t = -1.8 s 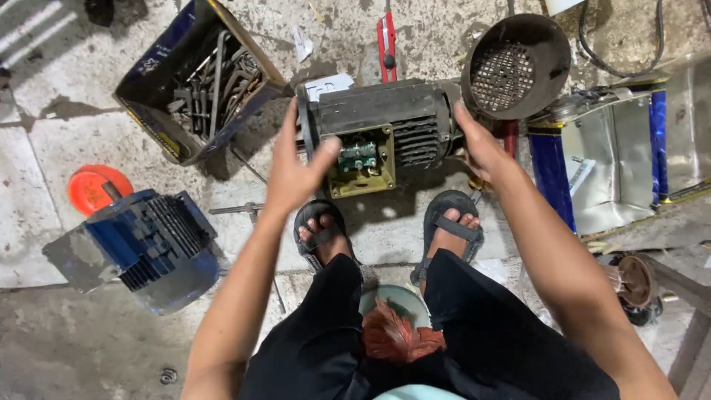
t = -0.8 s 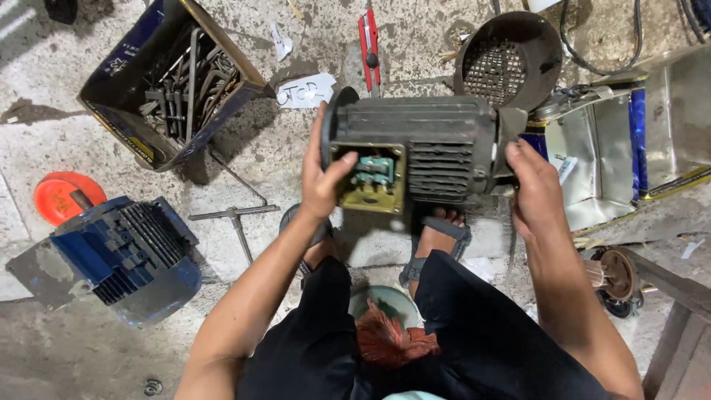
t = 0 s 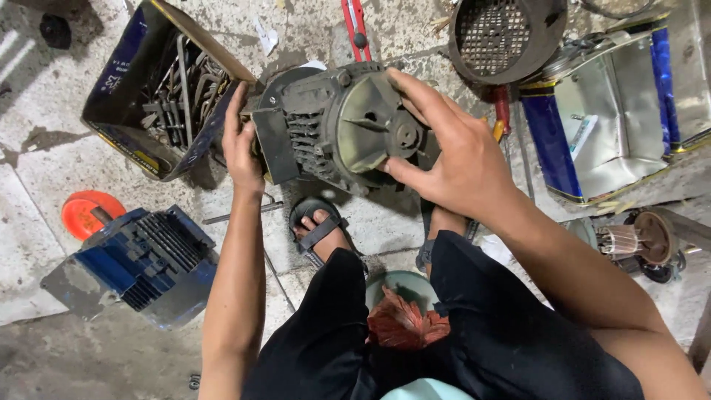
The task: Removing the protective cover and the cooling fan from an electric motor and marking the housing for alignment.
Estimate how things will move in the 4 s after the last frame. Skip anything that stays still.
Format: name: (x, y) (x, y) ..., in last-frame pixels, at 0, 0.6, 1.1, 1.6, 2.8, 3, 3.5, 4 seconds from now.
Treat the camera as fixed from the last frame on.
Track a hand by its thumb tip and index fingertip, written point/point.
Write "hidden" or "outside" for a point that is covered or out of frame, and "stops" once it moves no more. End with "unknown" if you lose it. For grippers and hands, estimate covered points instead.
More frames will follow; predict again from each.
grey electric motor with cooling fan: (333, 128) (348, 122) (377, 127) (379, 128) (355, 128) (369, 118) (351, 124) (348, 133)
red-handled screwdriver: (503, 116) (503, 116) (503, 116) (511, 114) (451, 164) (450, 172) (455, 174) (477, 123)
left hand: (250, 122)/(239, 86) (369, 163)/(361, 95) (416, 188)/(399, 97) (413, 169)/(399, 115) (445, 167)/(440, 149) (419, 155)/(415, 147) (410, 150)/(416, 148) (440, 152)/(441, 111)
right hand: (385, 166)/(395, 74) (393, 182)/(415, 83) (549, 94)/(536, 91) (507, 148)/(516, 126) (445, 173)/(439, 165) (448, 188)/(434, 168) (459, 176)/(441, 177) (467, 129)/(464, 123)

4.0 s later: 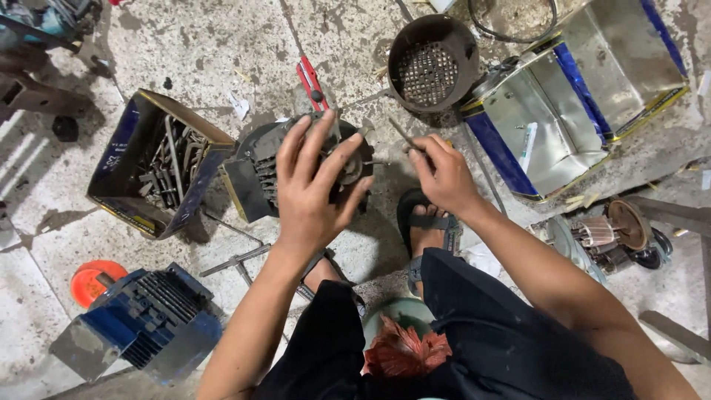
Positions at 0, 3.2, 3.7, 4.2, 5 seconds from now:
grey electric motor with cooling fan: (291, 167) (296, 216) (293, 214) (320, 213) (309, 212)
left hand: (373, 171)/(360, 138) (343, 200)/(338, 166) (346, 219)/(344, 154) (359, 196)/(378, 131) (374, 196)/(375, 133)

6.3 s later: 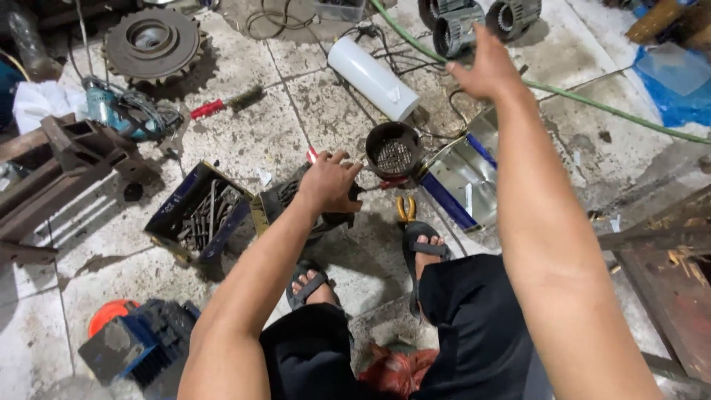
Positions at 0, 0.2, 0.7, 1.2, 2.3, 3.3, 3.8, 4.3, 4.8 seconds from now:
grey electric motor with cooling fan: (306, 202) (304, 202) (307, 199) (310, 203) (321, 199) (313, 201) (322, 196) stops
left hand: (367, 210)/(362, 164) (366, 208)/(362, 160) (364, 206)/(357, 162) (364, 207)/(359, 158) (330, 221)/(315, 153) (318, 228)/(297, 163) (332, 223)/(294, 159) (350, 202)/(320, 150) (319, 189)/(302, 158)
right hand: (447, 68)/(476, 23) (455, 56)/(486, 16) (445, 23)/outside (425, 53)/(427, 40) (362, 200)/(340, 162) (339, 199)/(367, 187) (364, 166)/(346, 162) (353, 160)/(360, 175) (330, 118)/(328, 116)

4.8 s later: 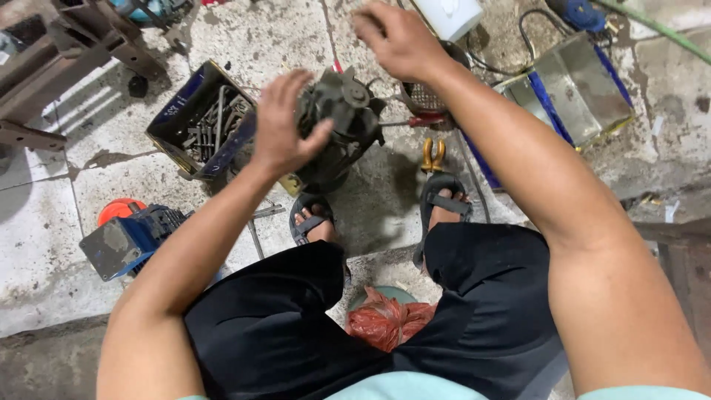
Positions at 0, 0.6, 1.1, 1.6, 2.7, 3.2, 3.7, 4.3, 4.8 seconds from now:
grey electric motor with cooling fan: (331, 131) (322, 125) (319, 108) (332, 114) (326, 104) (336, 100) stops
black and yellow snap ring pliers: hidden hidden hidden hidden (397, 4) (406, 44) (394, 61) (385, 56) (380, 47)
left hand: (330, 118)/(313, 74) (348, 138)/(322, 86) (349, 140)/(327, 87) (361, 113)/(363, 81) (371, 34)/(372, 9) (370, 116)/(361, 47) (367, 111)/(357, 72) (365, 105)/(356, 75) (365, 106)/(358, 77)
right hand: (354, 23)/(353, 21) (389, 51)/(399, 41) (378, 112)/(375, 94) (394, 163)/(383, 145) unknown

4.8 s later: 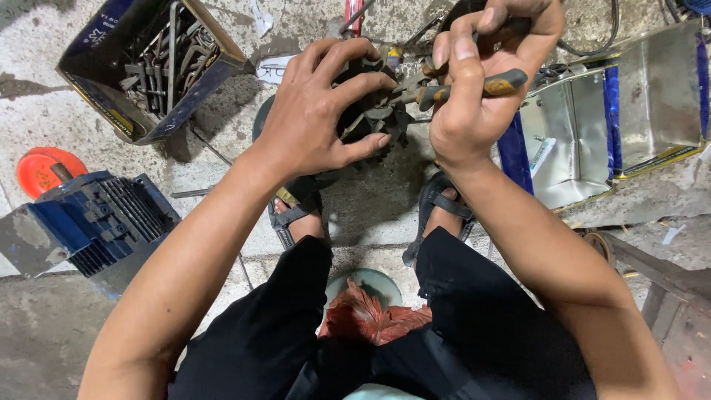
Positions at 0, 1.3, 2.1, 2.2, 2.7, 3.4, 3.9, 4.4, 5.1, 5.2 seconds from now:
grey electric motor with cooling fan: (347, 124) (351, 120) (359, 118) (359, 118) (361, 118) (355, 119) (354, 110) stops
black and yellow snap ring pliers: (447, 80) (444, 82) (455, 81) (454, 81) (450, 78) (439, 78) (431, 71) (449, 58) (449, 66) (444, 68)
left hand: (392, 136)/(389, 82) (390, 130)/(384, 67) (392, 129)/(386, 74) (391, 129)/(386, 74) (392, 132)/(384, 77) (390, 125)/(384, 66) (382, 121)/(374, 66) (384, 111)/(382, 68) (383, 118)/(389, 75) (382, 119)/(388, 77)
right hand: (470, 42)/(500, 21) (476, 38)/(502, 31) (483, 31)/(510, 26) (482, 33)/(509, 29) (481, 28)/(508, 15) (535, 30)/(483, 38) (536, 15)/(470, 37) (551, 11)/(484, 23) (565, 10)/(508, 27) (565, 8)/(508, 23)

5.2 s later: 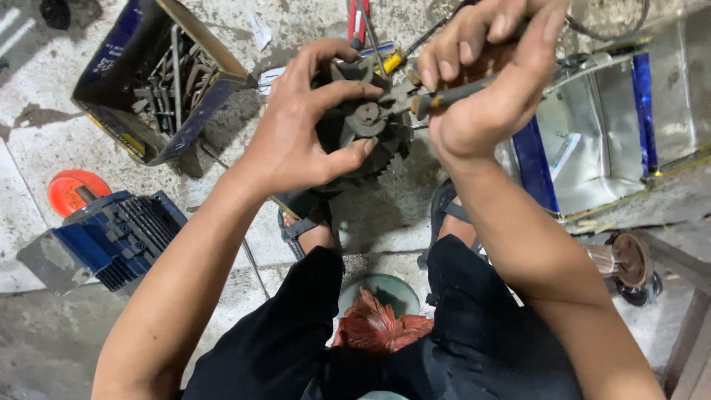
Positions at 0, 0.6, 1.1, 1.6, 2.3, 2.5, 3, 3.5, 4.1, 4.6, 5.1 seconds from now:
black and yellow snap ring pliers: (428, 92) (430, 86) (435, 88) (439, 89) (446, 85) (445, 87) (448, 89) (448, 84) (451, 87) (466, 91) (455, 95)
left hand: (370, 143)/(378, 94) (358, 146)/(381, 98) (359, 146)/(381, 98) (360, 144)/(383, 98) (359, 144)/(382, 94) (358, 143)/(382, 96) (362, 142)/(374, 85) (362, 139)/(370, 92) (362, 138)/(372, 93) (366, 137)/(376, 61) (356, 122)/(377, 79)
right hand: (556, 23)/(496, 39) (552, 9)/(502, 13) (559, 7)/(506, 19) (548, 18)/(503, 24) (553, 14)/(509, 16) (560, 16)/(511, 17) (559, 20)/(510, 22) (560, 19)/(513, 22) (562, 20)/(516, 24) (565, 33)/(516, 35) (569, 45)/(524, 36)

